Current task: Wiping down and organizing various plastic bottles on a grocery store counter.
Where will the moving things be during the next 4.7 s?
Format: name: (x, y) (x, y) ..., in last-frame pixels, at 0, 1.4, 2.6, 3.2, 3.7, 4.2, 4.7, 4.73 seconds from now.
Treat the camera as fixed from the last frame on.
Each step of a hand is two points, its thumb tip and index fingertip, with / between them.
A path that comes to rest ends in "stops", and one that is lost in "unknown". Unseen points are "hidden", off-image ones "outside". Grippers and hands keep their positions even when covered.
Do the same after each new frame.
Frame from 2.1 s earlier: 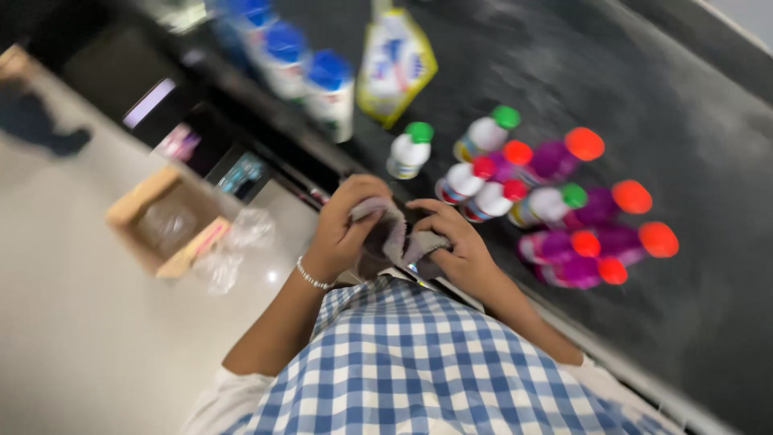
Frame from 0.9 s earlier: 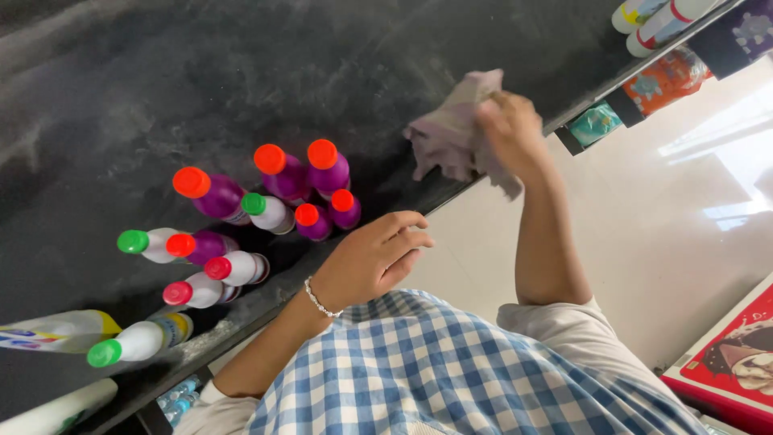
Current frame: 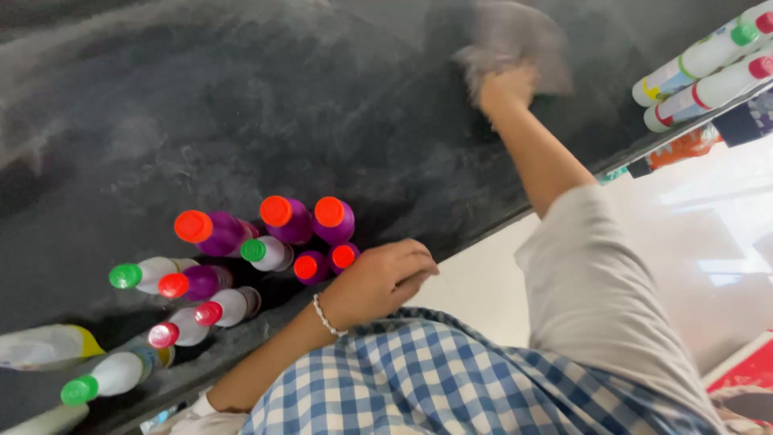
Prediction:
gray-purple cleaning cloth: (517, 51) (226, 385) (341, 351) (240, 381) (295, 334) (341, 301) stops
large purple bottle with orange cap: (335, 221) (292, 209) (533, 104) stops
small purple bottle with orange cap: (310, 267) (310, 267) (310, 267) (270, 276) (376, 205) (501, 164) (510, 199) (508, 195)
small purple bottle with orange cap: (344, 259) (344, 259) (344, 259) (300, 260) (409, 220) (528, 181) (541, 180) (540, 178)
left hand: (424, 285)/(433, 278) (206, 375)/(222, 353) (340, 358)/(363, 339) (224, 388)/(222, 368) (296, 333)/(299, 312) (348, 290)/(361, 268) (344, 286)/(358, 261) (344, 286)/(358, 261)
right hand: (445, 89)/(432, 93) (292, 255)/(283, 196) (444, 200)/(489, 159) (248, 308)/(252, 268) (381, 225)/(390, 193) (519, 169)/(539, 139) (543, 171)/(538, 161) (540, 171)/(536, 160)

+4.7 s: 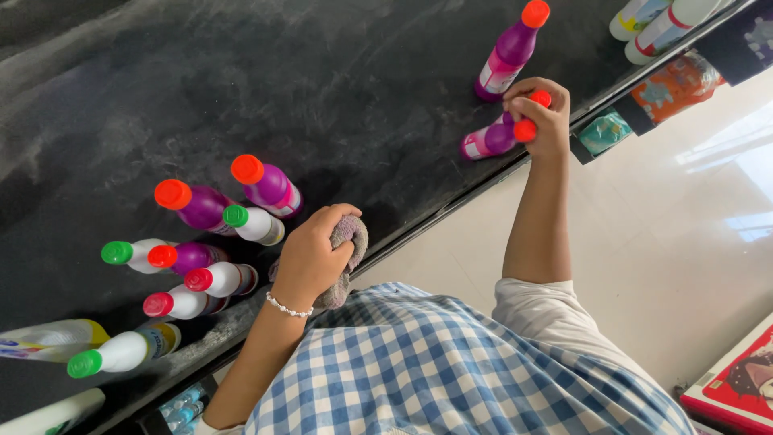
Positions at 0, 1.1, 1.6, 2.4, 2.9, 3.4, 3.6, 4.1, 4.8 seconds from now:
gray-purple cleaning cloth: (343, 251) (336, 254) (337, 250) outside outside (196, 420) (222, 375) (313, 319) (302, 308)
small purple bottle with orange cap: (493, 140) (480, 133) (473, 136) stops
small white bottle with red cap: (182, 302) (182, 302) (182, 302) (182, 302) (179, 296) (226, 303) (283, 262) (440, 194) (421, 191)
left hand: (347, 240)/(357, 214) (339, 241)/(348, 213) (339, 242)/(348, 213) outside (119, 404)/(93, 380) (187, 394)/(189, 373) (231, 351)/(234, 335) (348, 286)/(344, 283) (333, 264)/(333, 261)
right hand: (516, 105)/(510, 97) (480, 119)/(499, 109) (483, 137)/(511, 107) (252, 283)/(230, 271) (174, 323)/(119, 294) (217, 305)/(215, 290) (284, 253)/(293, 244) (456, 169)/(463, 172) (421, 174)/(440, 164)

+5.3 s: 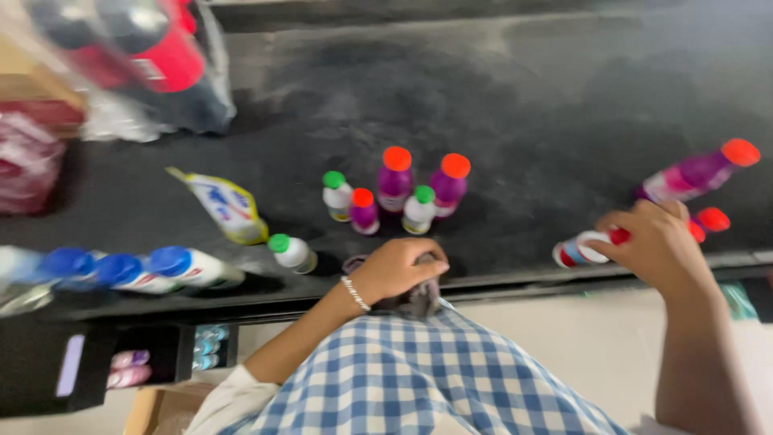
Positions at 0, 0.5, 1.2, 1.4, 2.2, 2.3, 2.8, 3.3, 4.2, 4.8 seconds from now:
gray-purple cleaning cloth: (417, 290) (370, 273) (340, 285) (340, 285) (340, 285) (340, 285) (341, 288) (343, 288) (427, 241) (475, 236)
small purple bottle with orange cap: (364, 211) (364, 211) (337, 223) (341, 220) (358, 222) (358, 224) (374, 230) (388, 236) (520, 252) (560, 254)
left hand: (441, 266)/(437, 264) (387, 268)/(390, 256) (348, 243)/(323, 194) (348, 235)/(325, 198) (360, 253)/(349, 219) (360, 250)/(349, 221) (362, 249)/(358, 231) (380, 257)/(373, 232) (519, 269)/(513, 244) (564, 275)/(558, 250)
right hand: (590, 247)/(608, 229) (517, 214)/(525, 183) (335, 227)/(316, 186) (344, 225)/(326, 196) (349, 232)/(339, 207) (351, 235)/(339, 207) (355, 231)/(345, 208) (369, 231)/(354, 218) (512, 242)/(540, 222) (573, 290)/(581, 292)

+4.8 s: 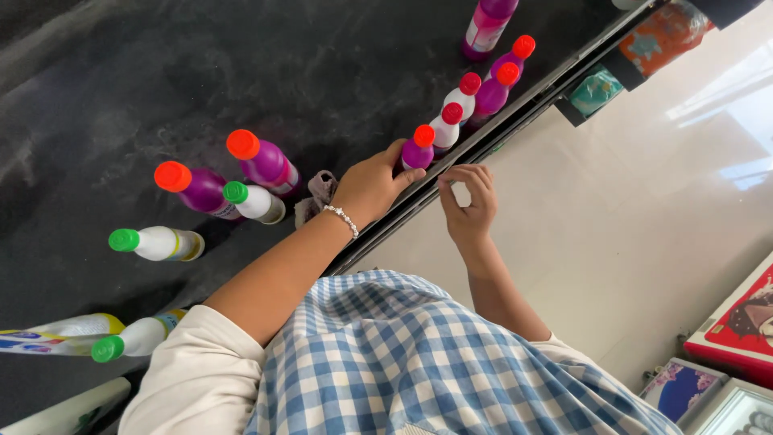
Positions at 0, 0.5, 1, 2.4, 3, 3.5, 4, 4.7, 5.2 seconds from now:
gray-purple cleaning cloth: (318, 197) (317, 200) (317, 175) (406, 166) (376, 182) (353, 102) (358, 149) (297, 205) (303, 207)
small purple bottle with orange cap: (417, 151) (416, 155) (404, 136) (502, 129) (496, 172) (487, 201) (527, 174) (441, 116) (452, 110)
small white bottle with red cap: (443, 128) (443, 128) (443, 130) (441, 119) (404, 137) (408, 150) (408, 150) hidden hidden
small white bottle with red cap: (460, 100) (460, 100) (460, 100) (460, 100) (460, 100) (458, 123) (440, 107) (381, 162) (383, 166)
left hand: (424, 174)/(410, 151) (420, 182)/(407, 146) (413, 140)/(403, 111) (449, 139)/(448, 103) (409, 160)/(421, 122) (465, 118)/(465, 85) (433, 82)/(439, 56) (361, 149)/(371, 130) (369, 153)/(385, 134)
right hand: (441, 180)/(446, 178) (491, 101)/(495, 72) (436, 127)/(448, 82) (490, 131)/(534, 104) (521, 152)/(511, 139) (518, 161)/(490, 163) (555, 149)/(550, 139) (434, 109)/(445, 84) (446, 99)/(468, 76)

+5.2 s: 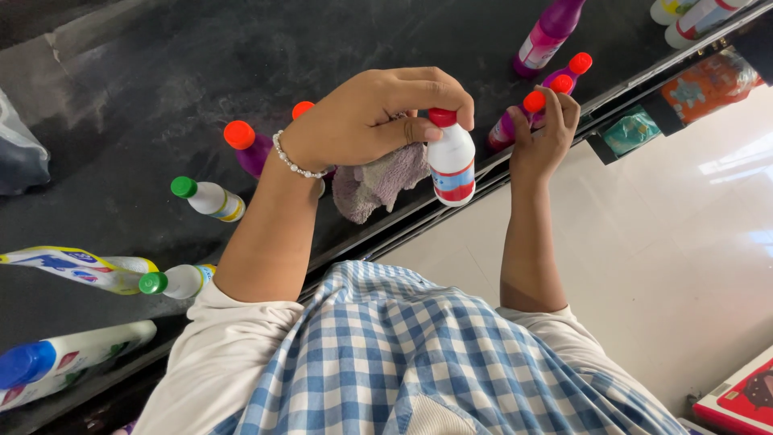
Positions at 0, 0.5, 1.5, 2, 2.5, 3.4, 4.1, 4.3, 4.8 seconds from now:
gray-purple cleaning cloth: (377, 181) (409, 161) (407, 174) (384, 174) (344, 230) (253, 251) stops
small white bottle with red cap: hidden hidden (465, 130) (466, 146) (460, 153) stops
small white bottle with red cap: (452, 160) (486, 130) (496, 130) stops
small white bottle with green cap: (181, 280) (181, 280) (181, 280) (181, 280) (181, 280) (294, 197) (430, 158) stops
small white bottle with green cap: (298, 171) (298, 171) (298, 171) (298, 171) (298, 171) (298, 171) (319, 177) (358, 191) (356, 194)
left hand: (445, 143)/(465, 127) (485, 116)/(507, 87) (475, 145)/(479, 99) (478, 155)/(468, 138) (347, 191)/(344, 181) (297, 191)/(280, 185) (325, 178)/(321, 155) (362, 192)/(359, 170) (205, 190)/(160, 162)
right hand: (509, 110)/(536, 92) (514, 125)/(565, 103) (501, 184)/(521, 171) (456, 206)/(452, 205) (384, 196)/(377, 197) (307, 249)/(302, 175) (432, 168)/(456, 137) (389, 200)/(396, 174) (350, 205)/(352, 171)

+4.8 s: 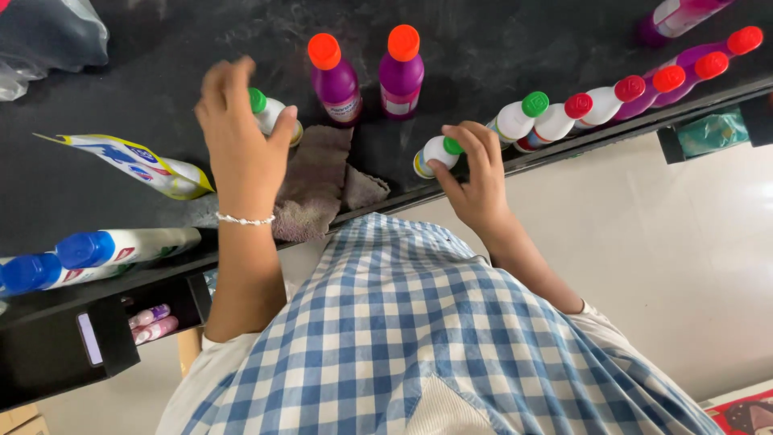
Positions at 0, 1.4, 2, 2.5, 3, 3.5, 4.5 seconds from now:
gray-purple cleaning cloth: (320, 184) (320, 184) (320, 184) (320, 184) (320, 184) (320, 184) (300, 187)
large purple bottle with orange cap: (401, 75) (401, 75) (472, 85) (708, 50) (738, 37) (734, 27) hidden
large purple bottle with orange cap: (336, 82) (336, 82) (410, 107) (614, 77) (610, 73) (600, 51) (600, 51)
small white bottle with green cap: (437, 155) (483, 150) stops
small white bottle with green cap: (273, 117) (447, 152) stops
left hand: (287, 111)/(251, 68) (397, 75)/outside (518, 61)/(496, 30) (760, 37)/(741, 6) (719, 65)/outside (397, 116)/(383, 75) (119, 204)/(50, 158)
right hand: (429, 165)/(445, 128) (504, 165)/(504, 158) (593, 152)/(660, 143) (599, 147)/(641, 117) (585, 138)/(614, 110) (559, 136)/(600, 111) (320, 221)/(304, 171)

